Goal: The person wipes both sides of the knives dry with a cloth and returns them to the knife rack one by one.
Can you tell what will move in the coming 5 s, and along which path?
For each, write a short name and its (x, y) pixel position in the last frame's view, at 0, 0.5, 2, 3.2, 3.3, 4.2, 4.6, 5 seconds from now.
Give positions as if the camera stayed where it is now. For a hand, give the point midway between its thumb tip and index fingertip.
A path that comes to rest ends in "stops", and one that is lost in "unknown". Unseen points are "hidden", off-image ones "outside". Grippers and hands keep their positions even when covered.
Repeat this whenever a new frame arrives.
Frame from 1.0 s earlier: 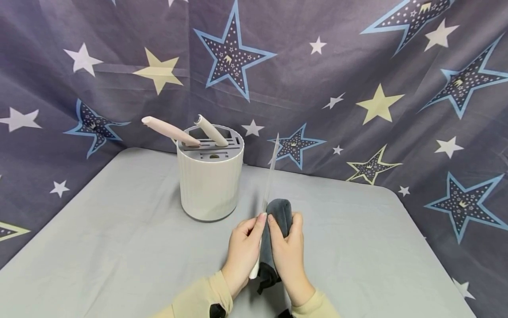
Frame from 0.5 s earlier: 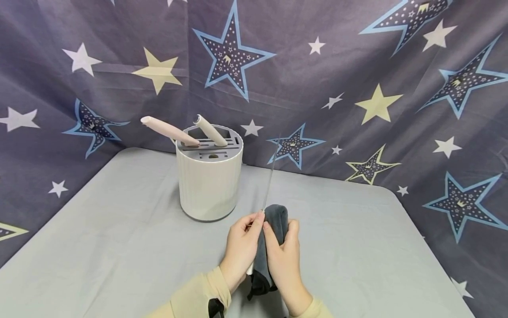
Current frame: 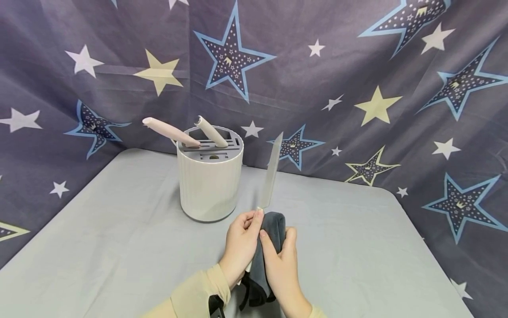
white cleaver knife: (267, 194) (266, 192) (261, 181) (249, 166) (245, 165) (195, 125) (181, 125) (182, 134)
dark gray cloth: (266, 256) (268, 257) (309, 253) (317, 259) stops
left hand: (255, 210) (251, 210) (241, 199) (220, 179) (217, 174) (170, 115) (159, 105) (173, 113)
right hand: (261, 229) (265, 228) (309, 228) (317, 239) stops

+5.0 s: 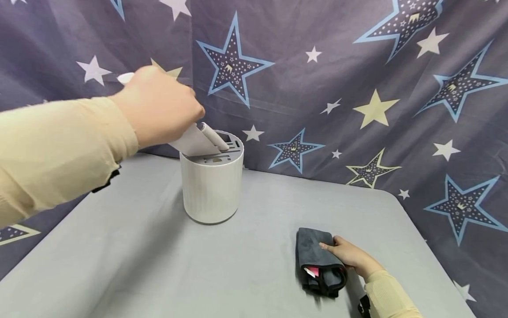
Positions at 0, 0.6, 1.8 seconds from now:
white cleaver knife: (184, 137) (200, 139) (207, 148)
left hand: (176, 118) (199, 135) (194, 136)
right hand: (316, 241) (316, 240) (325, 223)

